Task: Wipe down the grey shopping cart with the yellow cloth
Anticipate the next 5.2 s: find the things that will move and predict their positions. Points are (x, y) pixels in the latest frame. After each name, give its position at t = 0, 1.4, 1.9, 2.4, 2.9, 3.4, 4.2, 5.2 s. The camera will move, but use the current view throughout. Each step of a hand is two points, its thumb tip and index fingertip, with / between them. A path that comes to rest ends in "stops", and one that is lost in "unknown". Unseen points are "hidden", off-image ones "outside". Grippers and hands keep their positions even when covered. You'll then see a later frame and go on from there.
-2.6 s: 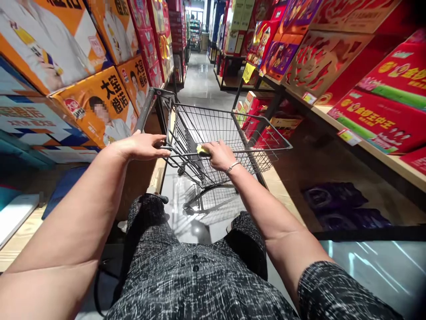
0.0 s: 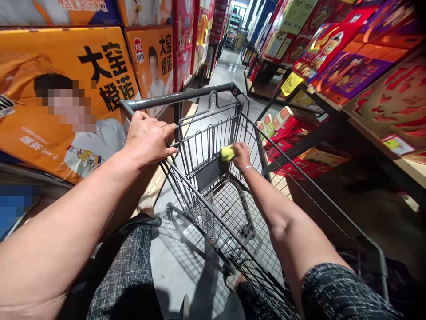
grey wire shopping cart: (230, 187) (229, 189) (231, 194) (239, 200) (236, 194) (234, 197) (229, 194) (234, 200)
yellow cloth: (228, 153) (239, 176) (204, 199) (193, 163) (214, 203) (259, 145) (225, 204) (211, 220)
left hand: (178, 148)/(179, 129) (187, 132)/(184, 115) (192, 129)/(184, 103) (202, 144)/(187, 113) (216, 173)/(213, 155) (214, 172)/(214, 160) (214, 166)/(209, 155) (227, 202)/(227, 171)
right hand: (236, 155)/(229, 149) (237, 180)/(235, 176) (208, 209)/(206, 198) (194, 182)/(193, 158) (222, 211)/(216, 200) (263, 154)/(258, 145) (227, 217)/(225, 203) (214, 230)/(208, 214)

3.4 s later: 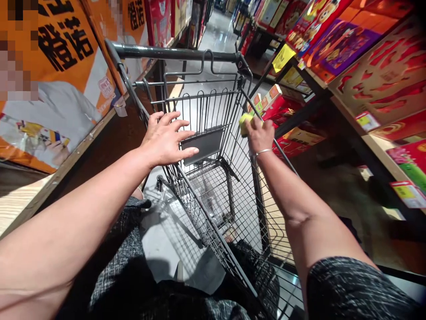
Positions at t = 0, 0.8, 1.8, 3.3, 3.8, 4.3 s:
yellow cloth: (246, 123) (212, 183) (198, 198) (203, 198) (189, 186) (197, 211)
left hand: (198, 149)/(199, 137) (198, 143)/(193, 132) (211, 178)/(211, 147) (205, 166)/(208, 155) (202, 154)/(204, 146) (202, 151)/(202, 142)
right hand: (249, 132)/(244, 123) (214, 195)/(212, 182) (202, 206)/(196, 193) (200, 210)/(199, 198) (187, 185)/(184, 170) (199, 221)/(196, 202)

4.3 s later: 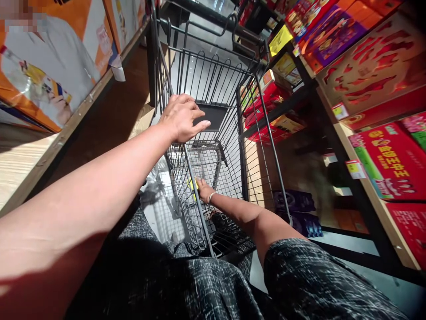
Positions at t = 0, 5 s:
grey wire shopping cart: (216, 147) (215, 159)
yellow cloth: (194, 185) (246, 211)
left hand: (210, 121)/(208, 115) (233, 160)/(230, 156)
right hand: (197, 193)/(193, 177) (243, 216)/(243, 213)

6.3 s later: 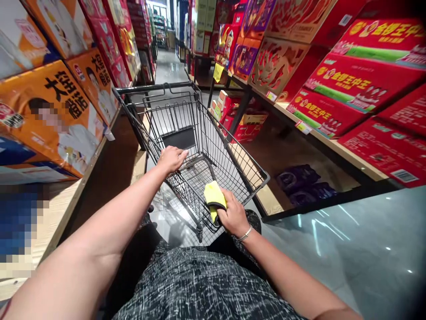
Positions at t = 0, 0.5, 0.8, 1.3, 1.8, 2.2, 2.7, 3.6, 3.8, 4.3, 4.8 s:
grey wire shopping cart: (196, 156) (198, 154) (199, 146) (202, 141) (198, 140) (196, 141) (194, 144) (205, 142) (206, 142) (208, 141) (205, 140)
yellow cloth: (214, 198) (237, 178) (250, 156) (224, 138) (233, 136) (220, 132) (133, 163) (159, 150) (160, 155) (197, 154) (219, 145)
left hand: (187, 152)/(183, 157) (187, 158)/(183, 148) (190, 161)/(193, 149) (153, 141)/(151, 126) (140, 137)/(133, 125) (146, 146)/(145, 138) (96, 131)/(149, 136) (158, 162)/(160, 143) (155, 162)/(158, 145) (166, 160)/(169, 142) (172, 157)/(170, 144)
right hand: (220, 207)/(217, 190) (241, 184)/(237, 172) (251, 162)/(252, 153) (224, 144)/(228, 136) (233, 141)/(236, 135) (219, 139)/(223, 130) (143, 175)/(133, 157) (169, 157)/(157, 142) (168, 161)/(156, 156) (206, 161)/(197, 147) (222, 148)/(220, 144)

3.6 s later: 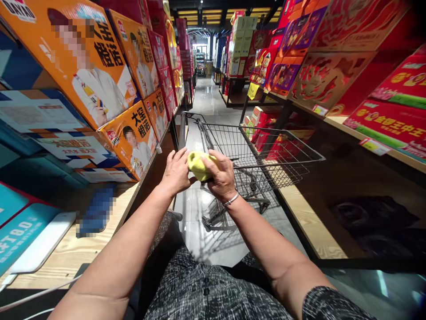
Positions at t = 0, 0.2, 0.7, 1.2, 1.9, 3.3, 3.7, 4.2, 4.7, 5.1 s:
grey wire shopping cart: (241, 160) (241, 159) (244, 159) (239, 158) (238, 163) (223, 164) (224, 164) (221, 163) stops
yellow cloth: (199, 164) (198, 169) (231, 170) (254, 162) (204, 172) (234, 203) (203, 172) (274, 172) (213, 175) (225, 173)
left hand: (195, 175)/(199, 158) (194, 174)/(197, 160) (203, 174)/(207, 158) (208, 171)/(207, 159) (193, 160)/(192, 163) (196, 178)/(198, 170) (193, 179)/(196, 173) (192, 178)/(194, 170) (206, 182)/(206, 171) (203, 180)/(208, 172)
right hand: (206, 171)/(198, 158) (204, 174)/(195, 170) (240, 178)/(231, 163) (257, 166)/(255, 161) (210, 178)/(202, 169) (229, 204)/(227, 204) (208, 179)/(199, 171) (280, 182)/(275, 168) (220, 182)/(212, 173) (224, 181)/(217, 174)

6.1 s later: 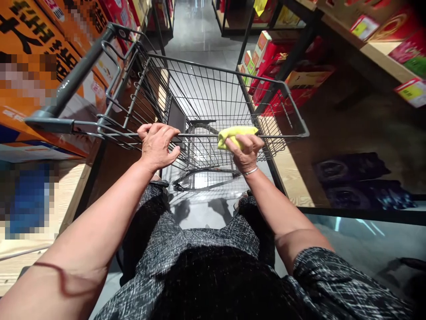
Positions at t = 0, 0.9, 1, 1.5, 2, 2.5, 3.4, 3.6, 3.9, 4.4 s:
grey wire shopping cart: (200, 120) (202, 118) (202, 118) (201, 116) (205, 110) (208, 107) (208, 109) (210, 110) (209, 110) (213, 111)
yellow cloth: (235, 137) (242, 129) (215, 129) (266, 129) (268, 126) (238, 132) (248, 146) (240, 161) (233, 149) (300, 151)
left hand: (178, 146)/(181, 134) (179, 146)/(182, 135) (180, 146)/(181, 135) (182, 143)/(183, 134) (184, 129)/(187, 116) (214, 135)/(224, 123) (214, 125)/(217, 119) (215, 126)/(217, 120) (214, 125)/(216, 120) (224, 126)/(217, 123)
right hand: (229, 147)/(226, 140) (247, 141)/(246, 120) (224, 142)/(218, 122) (274, 138)/(270, 126) (276, 139)/(275, 127) (238, 143)/(229, 135) (248, 154)/(241, 146) (239, 169)/(233, 163) (241, 160)/(234, 145) (307, 164)/(301, 147)

